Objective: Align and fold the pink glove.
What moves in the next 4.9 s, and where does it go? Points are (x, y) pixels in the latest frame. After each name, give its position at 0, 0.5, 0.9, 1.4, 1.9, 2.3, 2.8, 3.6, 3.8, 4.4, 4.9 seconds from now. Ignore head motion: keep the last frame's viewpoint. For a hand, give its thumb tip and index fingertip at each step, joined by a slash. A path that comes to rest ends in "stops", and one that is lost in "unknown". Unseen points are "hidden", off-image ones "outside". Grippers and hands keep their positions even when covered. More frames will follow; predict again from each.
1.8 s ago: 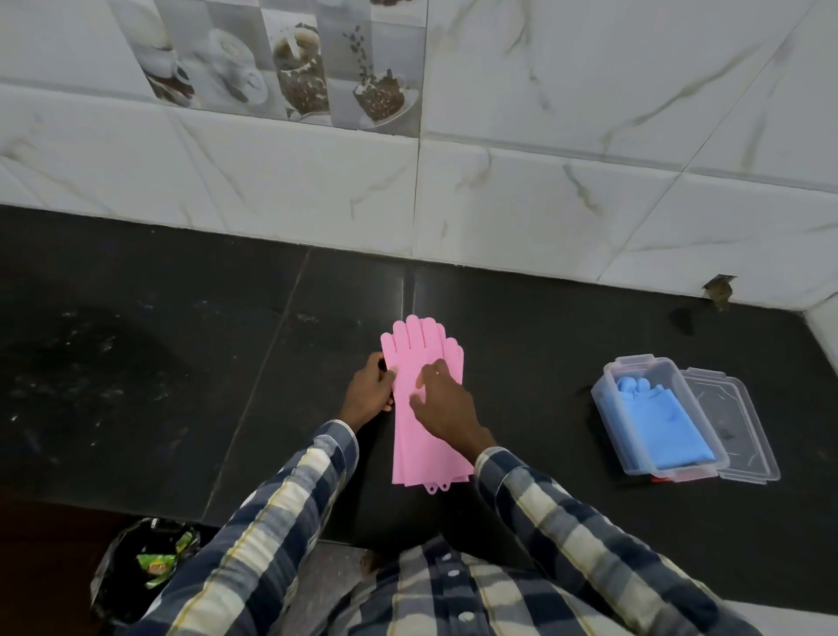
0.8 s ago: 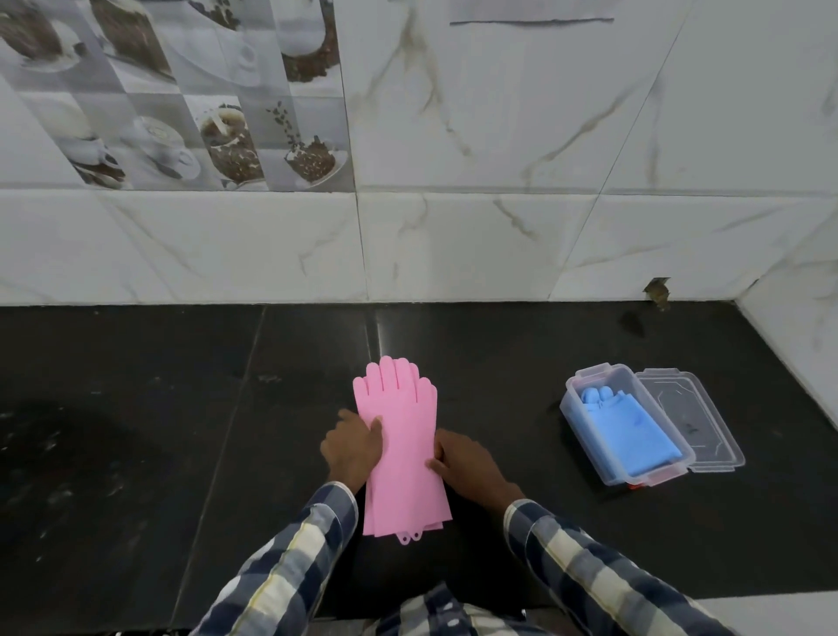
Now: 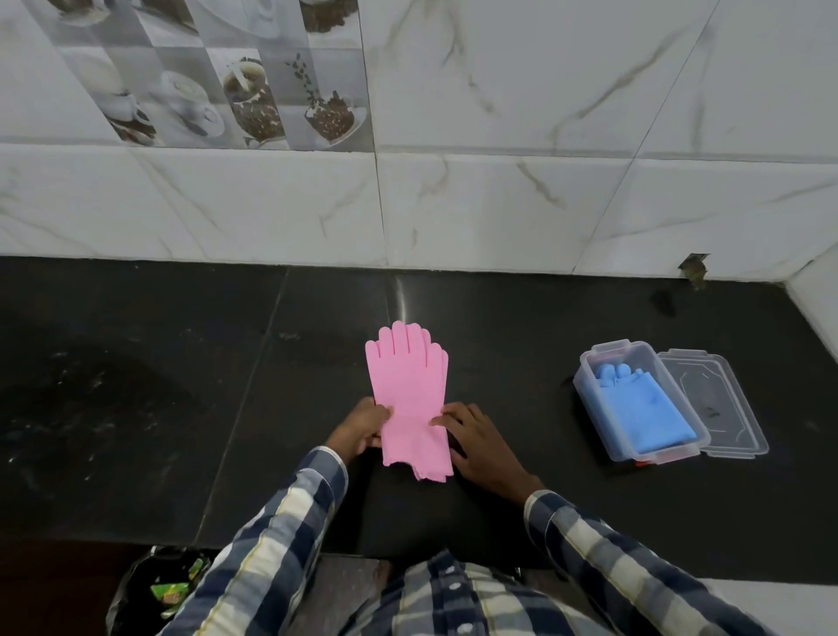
pair of pink rubber gloves: (411, 403) (408, 407) (408, 408) (409, 411) (408, 410) (408, 410) (411, 406) (408, 415) (414, 412) (418, 416) (472, 401)
left hand: (390, 411)/(392, 412) (383, 422)/(373, 417) (375, 415)/(369, 411) (380, 417)/(371, 413) (376, 411)/(368, 410) (385, 414)/(365, 434) (406, 421)/(395, 426) (346, 418)/(358, 415) (363, 407)/(372, 419) (407, 407)/(378, 406) (458, 386)/(453, 374)
right hand: (446, 440)/(433, 420) (446, 441)/(441, 441) (443, 450)/(441, 452) (442, 452)/(441, 452) (445, 451)/(442, 450) (457, 451)/(443, 446) (456, 456)/(435, 426) (424, 416)/(428, 426) (428, 397)/(432, 396) (439, 413)/(461, 402) (495, 389)/(500, 384)

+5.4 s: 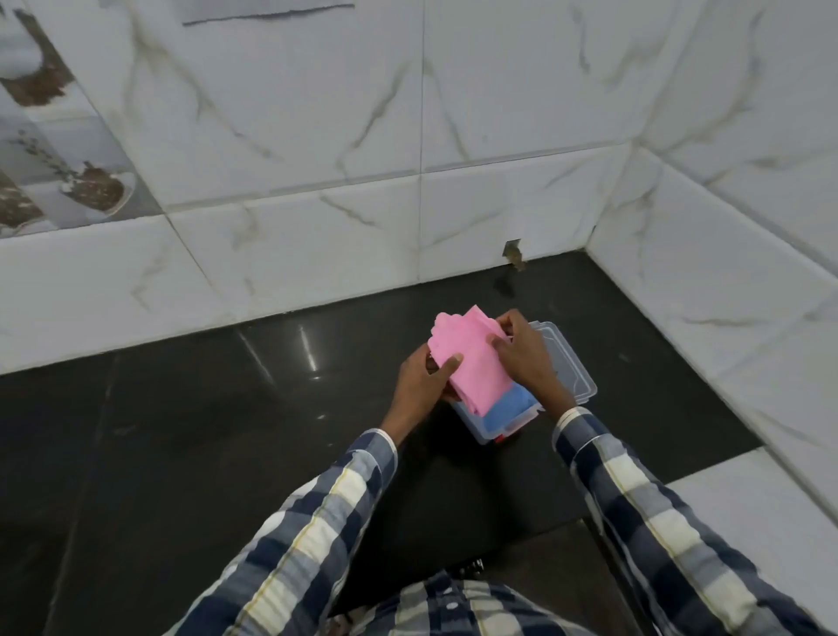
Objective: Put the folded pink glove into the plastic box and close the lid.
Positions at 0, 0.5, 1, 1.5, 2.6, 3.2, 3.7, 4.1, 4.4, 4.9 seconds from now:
pair of pink rubber gloves: (471, 358) (488, 377) (493, 382) (497, 398) (471, 397) stops
clear plastic box with red latches: (491, 396) (491, 396) (490, 389) (486, 398) (459, 402) (462, 402) (457, 403) (454, 402) (455, 398) (457, 390)
clear plastic lid: (563, 362) (563, 362) (563, 362) (563, 362) (483, 321) (458, 389) (450, 391) (449, 391) (449, 387) (451, 379)
left hand: (460, 355)/(449, 349) (474, 379)/(441, 350) (460, 369)/(451, 351) (458, 394)/(432, 378) (407, 394)/(405, 409) (412, 380)/(408, 402) (409, 393)/(403, 402) (415, 394)/(412, 408) (416, 394)/(411, 406) (412, 378)/(395, 388)
right hand: (493, 338)/(496, 331) (500, 365)/(506, 340) (468, 394)/(467, 351) (485, 390)/(464, 364) (512, 343)/(514, 333) (477, 431)/(470, 404) (506, 384)/(512, 373) (504, 380)/(503, 381) (501, 380)/(503, 379) (501, 381)/(505, 373)

